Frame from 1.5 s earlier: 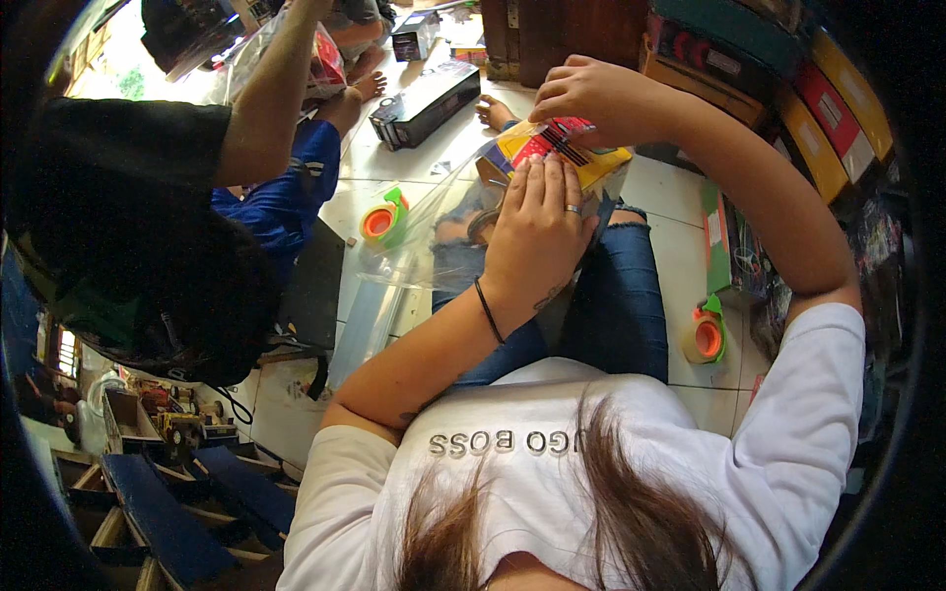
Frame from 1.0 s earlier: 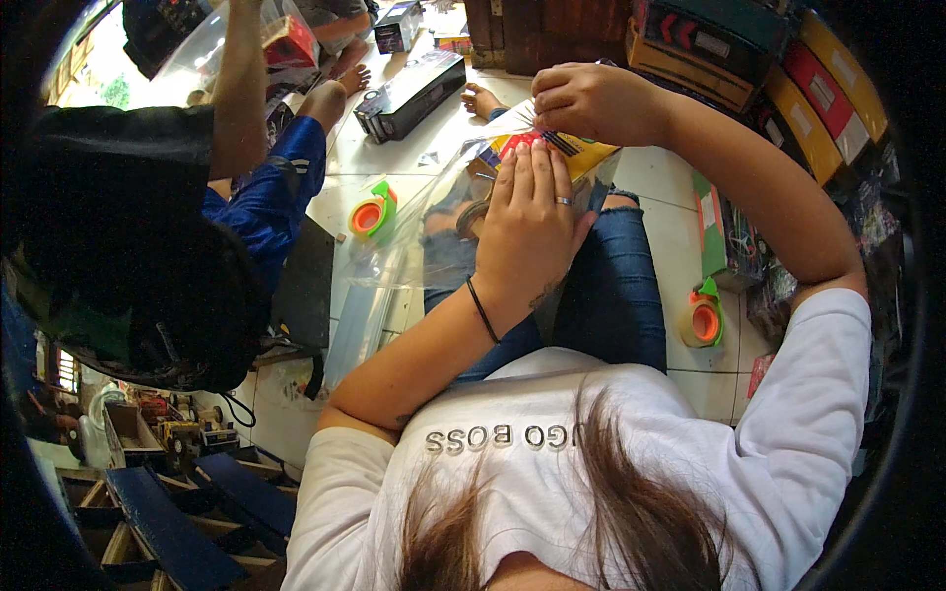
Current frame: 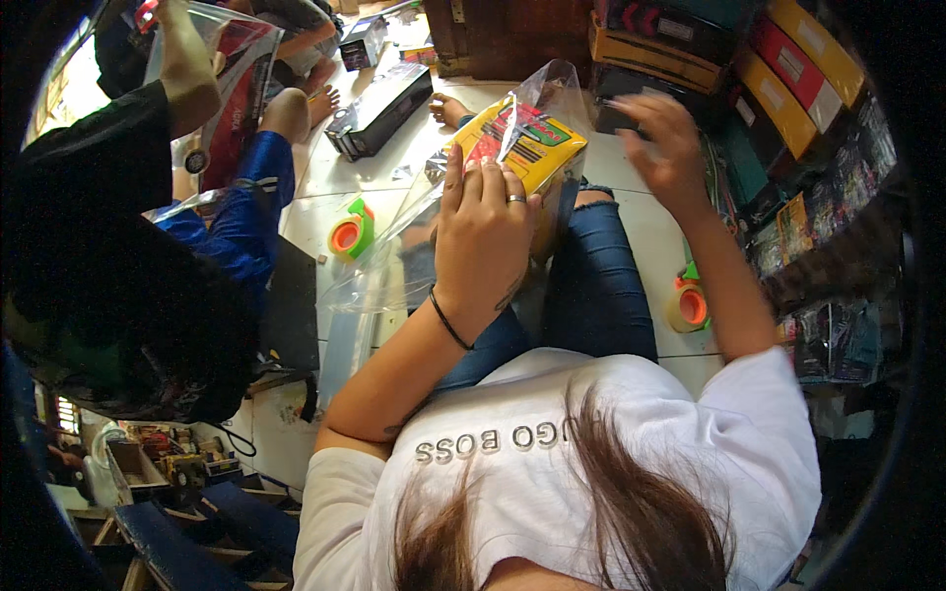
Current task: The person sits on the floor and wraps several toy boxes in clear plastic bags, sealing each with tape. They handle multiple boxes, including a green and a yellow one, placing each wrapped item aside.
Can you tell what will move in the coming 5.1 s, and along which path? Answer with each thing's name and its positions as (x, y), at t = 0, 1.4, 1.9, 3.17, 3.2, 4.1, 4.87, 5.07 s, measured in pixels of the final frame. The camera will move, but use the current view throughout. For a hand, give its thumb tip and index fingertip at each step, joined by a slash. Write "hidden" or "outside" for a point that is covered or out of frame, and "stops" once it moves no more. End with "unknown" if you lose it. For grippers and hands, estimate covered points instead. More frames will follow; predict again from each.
yellow wooden toy truck in clear plastic bag: (510, 174) (495, 187) (484, 186) (482, 196) (485, 197) (492, 184) (466, 189) (461, 192)
green and orange tape dispenser: (687, 303) (424, 94) (618, 208) (523, 163) (555, 170) (678, 229) hidden hidden
left hand: (530, 199)/(504, 169) (526, 210)/(508, 175) (489, 171)/(464, 148) (537, 210)/(512, 172) (538, 211)/(512, 172) (540, 299)/(563, 255) (466, 58)/(450, 50) (380, 49)/(372, 48)
right hand: (636, 148)/(633, 126) (474, 82)/(469, 64) (604, 149)/(578, 95) (565, 117)/(537, 78) (596, 136)/(567, 93) (679, 239)/(692, 225) (509, 293)/(542, 227) (600, 248)/(598, 250)

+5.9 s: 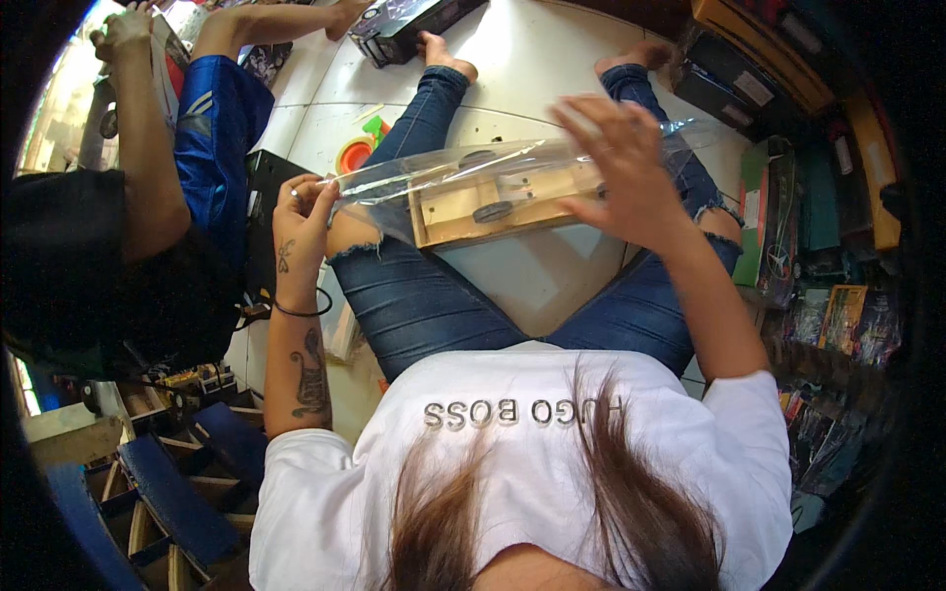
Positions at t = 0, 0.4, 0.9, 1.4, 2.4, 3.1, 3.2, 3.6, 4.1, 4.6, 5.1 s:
yellow wooden toy truck in clear plastic bag: (525, 192) (523, 195) (520, 188) (524, 191) (528, 190) (532, 193) (526, 192) (525, 195) (535, 189) stops
left hand: (334, 183)/(327, 187) (505, 171)/(500, 158) (369, 203)/(361, 204) (494, 178)/(489, 158) (522, 161)/(513, 152) (500, 174)/(489, 168) (444, 198)/(434, 187) (425, 137)/(409, 110) (524, 151)/(512, 156) (523, 167)/(520, 170) (500, 177)/(496, 171)
right hand: (585, 173)/(572, 111) (544, 155)/(541, 147) (525, 161)/(529, 158) (542, 153)/(540, 147) (538, 155)/(549, 151) (544, 167)/(540, 152) (541, 164)/(548, 158) (537, 156)/(546, 155) (535, 168)/(537, 155) (656, 142)/(662, 139) (536, 181)/(535, 165)

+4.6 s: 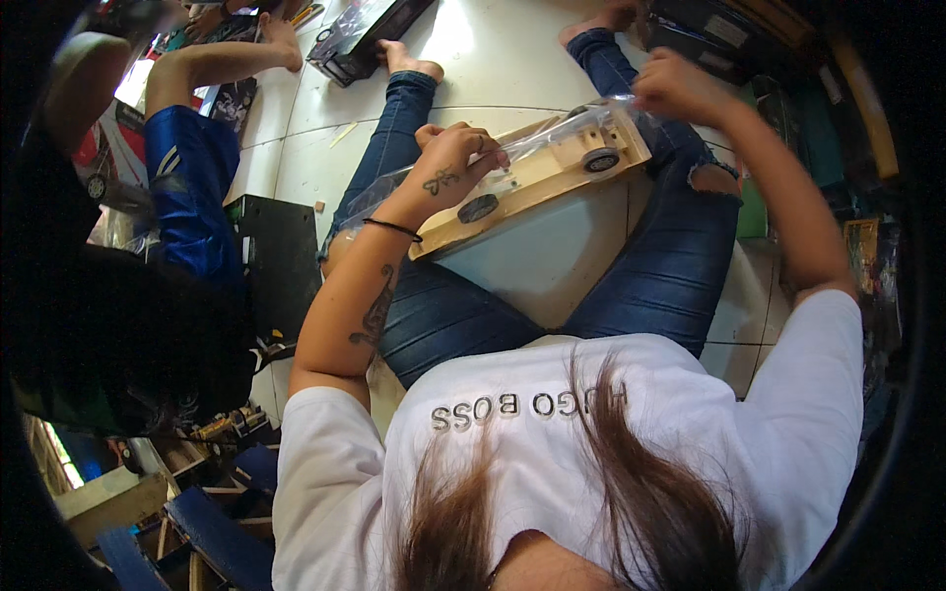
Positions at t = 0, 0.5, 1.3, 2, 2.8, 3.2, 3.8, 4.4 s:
left hand: (503, 160)/(501, 164) (483, 174)/(478, 169) (502, 158)/(499, 150) (511, 167)/(513, 166) (506, 179)/(502, 163) (344, 255)/(345, 254) (512, 171)/(509, 168) (524, 158)/(512, 165)
right hand: (636, 106)/(642, 101) (520, 171)/(516, 155) (519, 162)/(529, 154) (534, 158)/(537, 150) (517, 176)/(521, 165) (520, 171)/(527, 167) (536, 162)/(542, 158) (730, 209)/(748, 193)

